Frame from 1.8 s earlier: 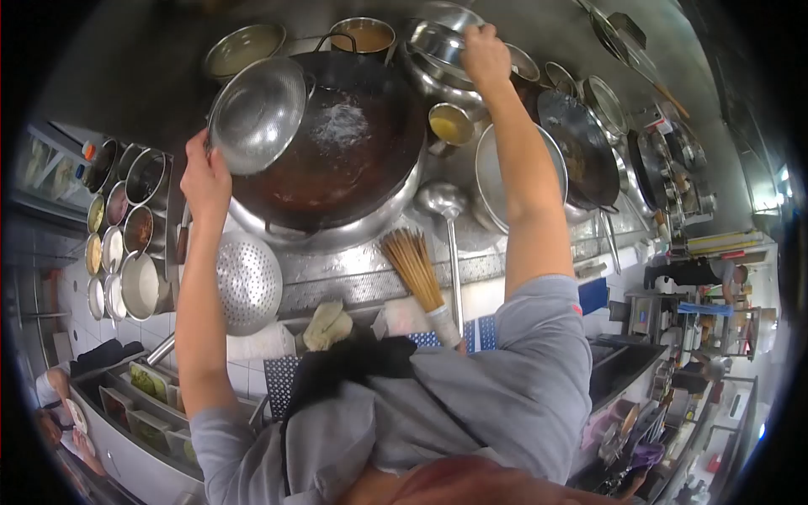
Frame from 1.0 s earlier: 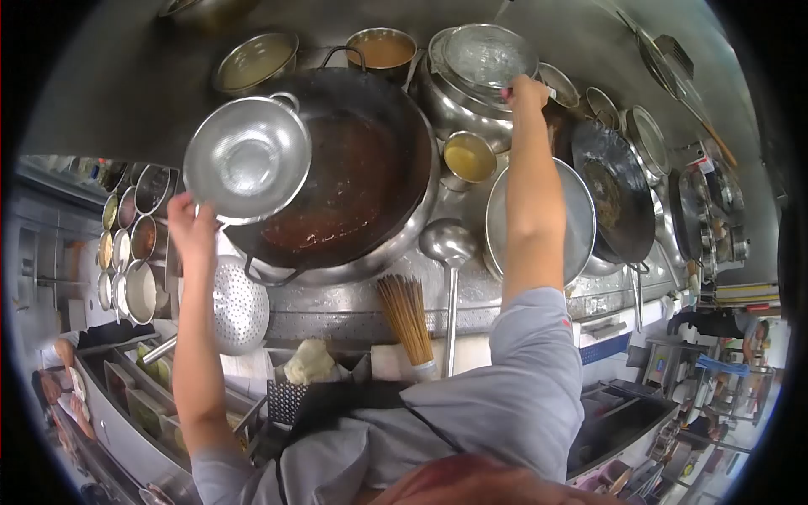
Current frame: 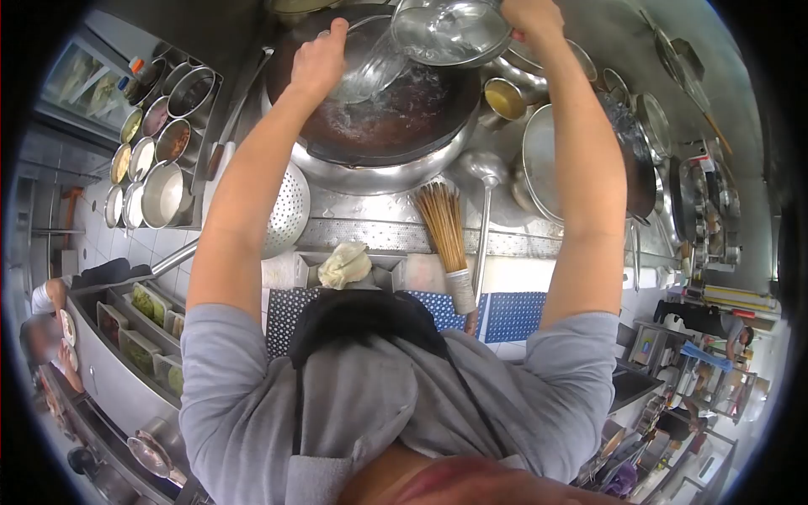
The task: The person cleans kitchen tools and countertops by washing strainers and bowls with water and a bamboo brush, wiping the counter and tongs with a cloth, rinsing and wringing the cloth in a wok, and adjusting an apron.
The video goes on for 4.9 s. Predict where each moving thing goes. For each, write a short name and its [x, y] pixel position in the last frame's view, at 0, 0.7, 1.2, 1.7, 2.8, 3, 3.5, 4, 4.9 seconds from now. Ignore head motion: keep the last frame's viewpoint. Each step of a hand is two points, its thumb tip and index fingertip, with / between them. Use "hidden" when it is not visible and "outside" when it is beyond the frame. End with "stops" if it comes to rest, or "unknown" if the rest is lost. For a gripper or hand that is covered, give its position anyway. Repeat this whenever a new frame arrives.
perforated steel colander: [367, 61] [395, 72] [304, 5] [337, 25] [273, 31] [279, 28] [243, 31] [466, 244] [583, 450]
steel mixing bowl: [451, 29] [450, 15] [494, 29] [465, 51] [469, 54] [455, 47] [469, 81] [476, 223] hidden
left hand: [335, 51]/[337, 32] [348, 69]/[371, 40] [257, 15]/outside [275, 40]/[277, 1] [257, 68]/[249, 55] [234, 54]/[221, 33] [232, 65]/[220, 50] [395, 190]/[377, 145] [572, 410]/[576, 405]
right hand: [513, 6]/[514, 10] outside [543, 37]/[545, 33] [515, 64]/[517, 65] [523, 77]/[526, 75] [509, 78]/[512, 72] [521, 117]/[526, 116] [488, 287]/[488, 278] [521, 471]/[527, 475]

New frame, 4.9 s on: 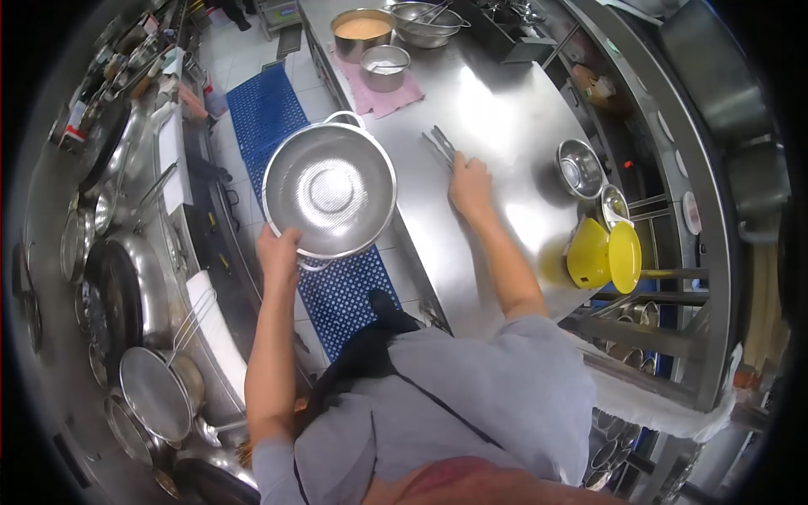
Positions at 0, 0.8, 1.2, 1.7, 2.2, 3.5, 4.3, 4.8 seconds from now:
perforated steel colander: [330, 189] [450, 78] [462, 62] [444, 59] stops
metal tongs: [443, 148] [468, 84] [472, 69] [439, 65] [451, 66] stops
pale yellow cloth: hidden hidden hidden hidden hidden [401, 233] [350, 244] [305, 196]
left hand: [296, 233]/[292, 218] [434, 96]/[427, 101] [414, 104]/[413, 109] [343, 279]/[347, 275] [344, 393]/[345, 392] [354, 430]/[346, 416] [318, 290]/[314, 283] [314, 203]/[319, 188]
right hand: [457, 177]/[463, 155] [470, 107]/[493, 87] [470, 93]/[495, 93] [444, 85]/[459, 92] [330, 297]/[328, 285] [363, 306]/[370, 304] [361, 238]/[363, 238] [321, 192]/[318, 191]

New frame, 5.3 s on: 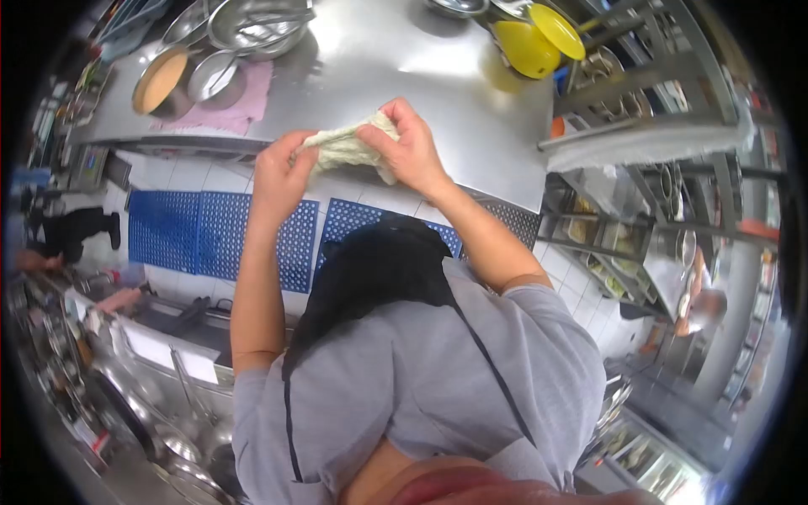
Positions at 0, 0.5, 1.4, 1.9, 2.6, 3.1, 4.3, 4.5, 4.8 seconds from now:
pale yellow cloth: [350, 145] [446, 109] [352, 56] [270, 116] [334, 109] [307, 95] [304, 80] [310, 75] [310, 82]
perforated steel colander: [187, 25] [187, 25] [187, 25] [187, 25] [187, 25] [187, 25] [188, 21] [168, 37] [125, 66]
metal tongs: [196, 16] [196, 16] [196, 16] [196, 16] [196, 16] [196, 16] [196, 15] [168, 33] [122, 63]
left hand: [312, 151]/[319, 140] [401, 106]/[401, 112] [250, 199]/[250, 182] [219, 185]/[222, 173] [268, 162]/[276, 150] [224, 149]/[229, 150] [169, 48]/[167, 47] [146, 61]/[147, 62] [109, 98]/[111, 96]
right hand: [367, 126]/[372, 125] [493, 91]/[485, 100] [333, 57]/[343, 34] [293, 150]/[267, 132] [332, 134]/[337, 100] [294, 119]/[301, 87] [298, 97]/[313, 71] [297, 93]/[314, 66] [284, 100]/[305, 74]

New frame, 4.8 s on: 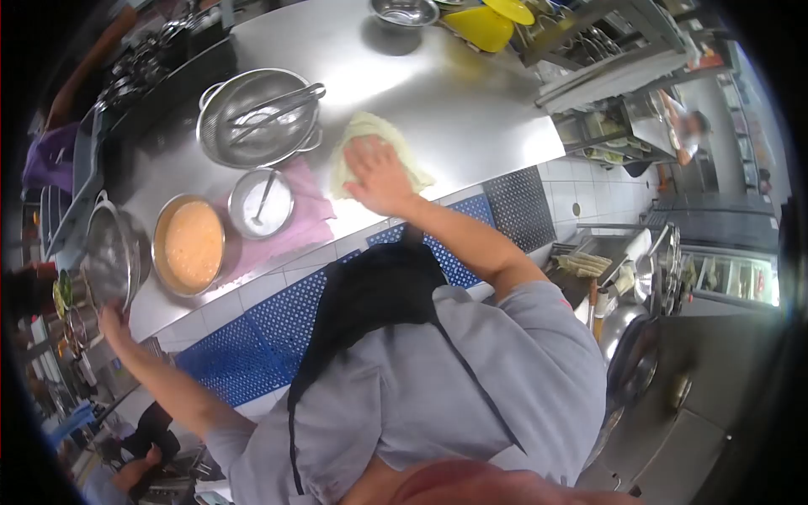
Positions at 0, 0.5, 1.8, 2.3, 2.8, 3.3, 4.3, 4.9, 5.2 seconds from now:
pale yellow cloth: [375, 157] [409, 95] [446, 120] stops
perforated steel colander: [109, 259] [151, 354] [382, 181] [377, 201] [386, 193] [391, 181] [392, 184] [418, 182] [447, 219]
metal tongs: [101, 259] [139, 350] [352, 167] [344, 173] [370, 138] [441, 118] hidden hidden hidden
left hand: [112, 300]/[111, 297] [156, 408]/[153, 400] [338, 206]/[322, 202] [332, 215]/[316, 209] [326, 211]/[306, 213] [335, 216]/[318, 209] [381, 225]/[359, 217] [414, 236]/[377, 230] [442, 249]/[412, 244]
right hand: [346, 185]/[347, 150] [391, 112]/[393, 84] [426, 95]/[410, 80] [343, 140]/[303, 161] [419, 122]/[406, 118] [472, 150]/[467, 142] [423, 147]/[415, 120] [428, 123]/[413, 126] [425, 136]/[402, 130]

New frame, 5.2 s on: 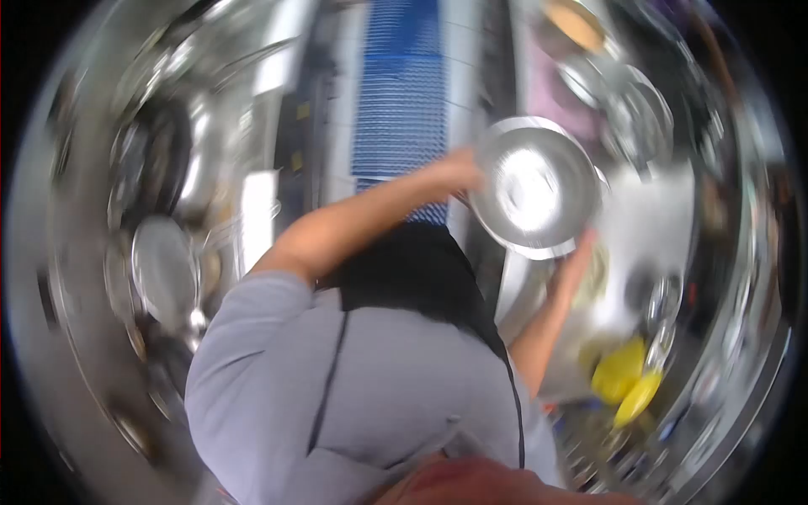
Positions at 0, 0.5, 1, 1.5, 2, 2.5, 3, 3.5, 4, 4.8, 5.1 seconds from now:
perforated steel colander: [534, 187] [280, 209] [156, 378] [235, 469] [264, 460] [206, 440] [99, 349] [119, 368] [151, 374] [202, 386] [216, 369]
steel mixing bowl: hidden hidden hidden [264, 462] [263, 457] [263, 452] [266, 448] [265, 450] [262, 461] [179, 430] [180, 402]
left hand: [484, 185]/[498, 166] [269, 256]/[262, 218] [181, 398]/[174, 393] [263, 478]/[256, 478] [285, 470]/[281, 467] [279, 468]/[279, 465] [282, 463]/[281, 460] [285, 463]/[280, 461] [280, 474]/[277, 470] [190, 439]/[175, 447] [182, 417]/[167, 413]
right hand: [584, 233]/[584, 227] [376, 183]/[366, 161] [289, 311]/[288, 288] [263, 405]/[254, 394] [263, 452]/[248, 440] [195, 429]/[190, 423] [106, 339]/[89, 347] [118, 359]/[103, 359] [166, 377]/[157, 359] [214, 397]/[199, 372] [233, 385]/[220, 357]

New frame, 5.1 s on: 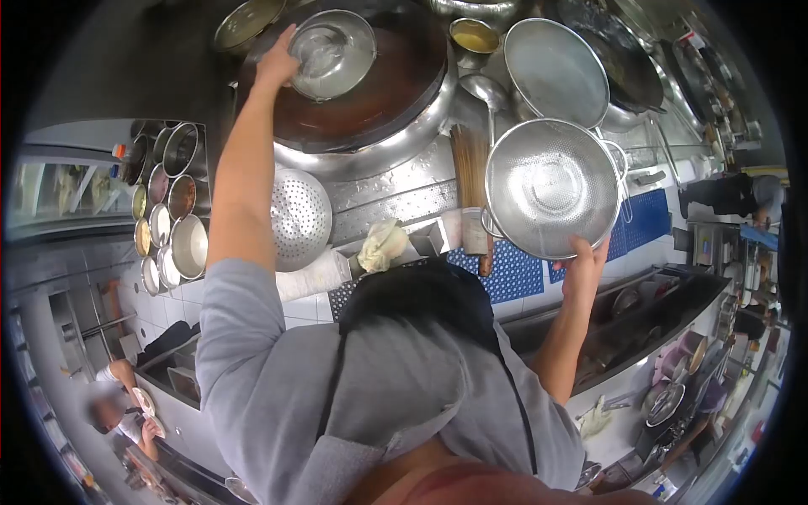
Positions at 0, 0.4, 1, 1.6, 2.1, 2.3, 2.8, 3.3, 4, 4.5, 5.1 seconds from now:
perforated steel colander: [553, 188] [554, 183] [551, 182] [542, 188] [544, 196] [547, 195] [557, 196] [554, 195] [545, 184] [544, 185] [437, 57]
steel mixing bowl: [330, 56] [337, 64] [338, 56] [333, 26] [302, 49] [327, 55] [318, 58] [315, 74] [327, 74] [313, 21] [210, 175]
left hand: [301, 59]/[293, 30] [305, 84]/[293, 81] [294, 51]/[287, 36] [315, 26]/[312, 8] [266, 58]/[258, 49] [278, 69]/[272, 62] [352, 89]/[345, 80] [324, 120]/[321, 107] [284, 79]/[279, 85] [245, 24]/[250, 9] [199, 228]/[199, 234]
right hand: [575, 234]/[592, 212] [576, 229]/[594, 208] [572, 227]/[588, 206] [566, 233]/[583, 212] [569, 243]/[584, 221] [571, 241]/[588, 220] [577, 240]/[596, 220] [576, 240]/[595, 219] [567, 231]/[586, 206] [567, 232]/[588, 207] [482, 89]/[496, 63]

